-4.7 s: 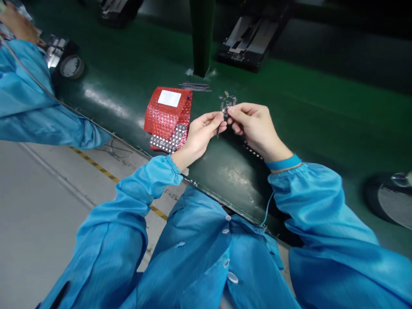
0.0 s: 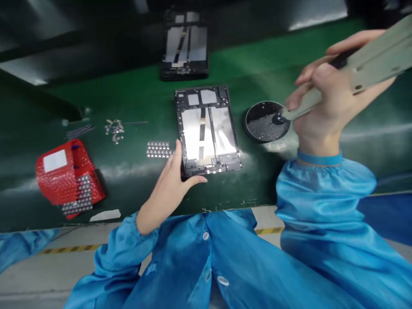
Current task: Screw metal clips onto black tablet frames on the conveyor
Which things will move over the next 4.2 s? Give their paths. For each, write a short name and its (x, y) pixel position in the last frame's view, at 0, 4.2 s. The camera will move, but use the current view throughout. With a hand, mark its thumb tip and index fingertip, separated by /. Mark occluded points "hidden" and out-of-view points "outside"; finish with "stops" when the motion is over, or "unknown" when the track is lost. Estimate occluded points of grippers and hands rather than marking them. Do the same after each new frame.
pale electric screwdriver: (360, 69) (335, 88)
left hand: (202, 176)/(180, 138) (188, 155)/(183, 141)
right hand: (323, 66)/(327, 53) (284, 81)/(315, 53)

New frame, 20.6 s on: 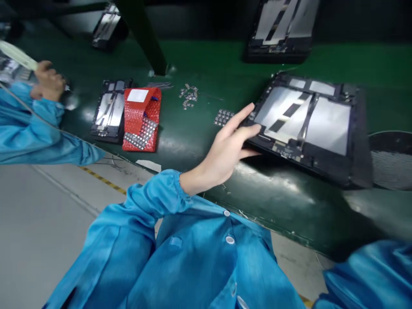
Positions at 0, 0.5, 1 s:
black tablet frame: (309, 124) (202, 21) (202, 21)
black tablet frame: (282, 26) (282, 26) (314, 13)
left hand: (256, 128)/(256, 106) (205, 18)/outside (233, 70)/(244, 34)

